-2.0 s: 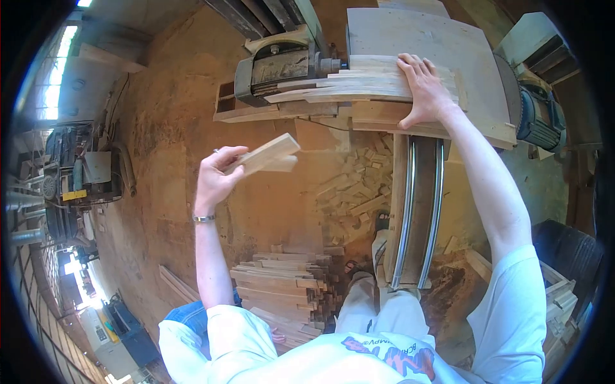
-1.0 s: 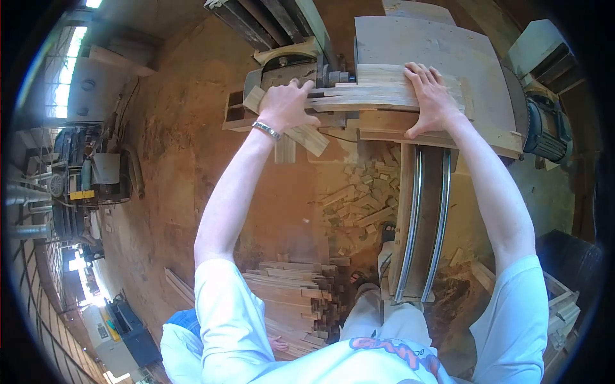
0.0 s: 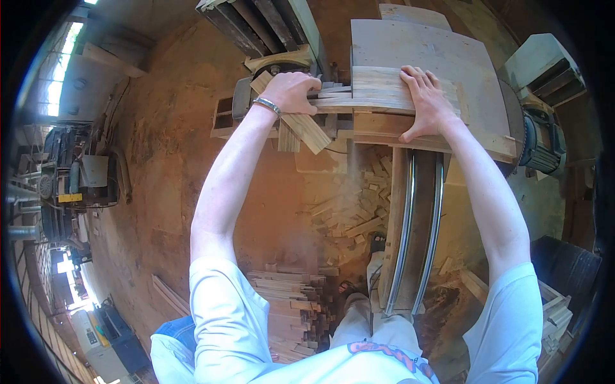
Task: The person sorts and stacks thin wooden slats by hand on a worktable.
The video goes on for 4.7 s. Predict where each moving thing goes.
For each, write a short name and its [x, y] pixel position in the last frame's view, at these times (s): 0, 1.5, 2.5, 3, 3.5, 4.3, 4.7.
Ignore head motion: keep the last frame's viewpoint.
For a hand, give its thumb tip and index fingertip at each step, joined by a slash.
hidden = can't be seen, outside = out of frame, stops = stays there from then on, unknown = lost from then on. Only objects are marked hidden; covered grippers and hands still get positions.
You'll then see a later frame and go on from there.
bundle of short wooden slats: [400, 90] [394, 354] outside outside outside hidden hidden
bunch of small wood offcuts: [293, 111] [288, 352] outside hidden hidden hidden hidden
sliding saw table: [428, 77] [423, 287] stops
left hand: [313, 109]/[315, 90] [284, 358]/[284, 345] unknown
right hand: [407, 133]/[405, 71] [383, 342]/[386, 315] outside outside outside [546, 365]/[547, 353] [542, 362]/[542, 354]

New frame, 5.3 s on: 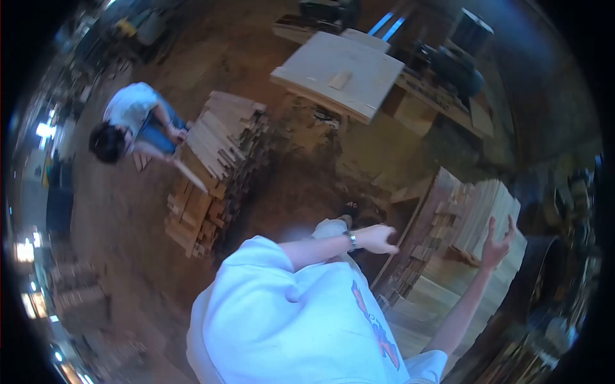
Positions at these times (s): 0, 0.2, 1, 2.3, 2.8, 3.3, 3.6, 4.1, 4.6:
left hand: [396, 252]/[392, 233] [353, 238]/[348, 221] [193, 169]/[185, 165] [224, 137]/[209, 145] [221, 140]/[209, 147] [216, 143]/[213, 147] [236, 172]/[236, 174] [269, 198]/[270, 210] [270, 198]/[270, 211]
right hand: [494, 219]/[510, 216] [456, 198]/[471, 189] [213, 167]/[216, 156] [275, 152]/[288, 145] [217, 128]/[224, 114] [210, 141]/[219, 118] [211, 140]/[218, 118] [213, 143]/[216, 119] [216, 144]/[219, 120]

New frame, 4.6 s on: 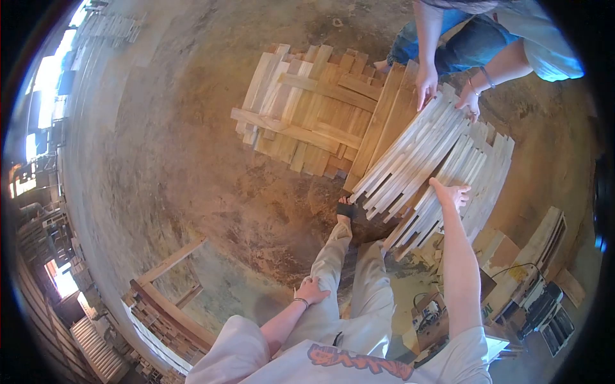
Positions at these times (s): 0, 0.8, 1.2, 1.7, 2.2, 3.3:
left hand: [330, 293]/[317, 276] [330, 286]/[316, 274] [332, 286]/[320, 276] [333, 282]/[321, 272] [333, 277]/[321, 268] [333, 276]/[320, 269]

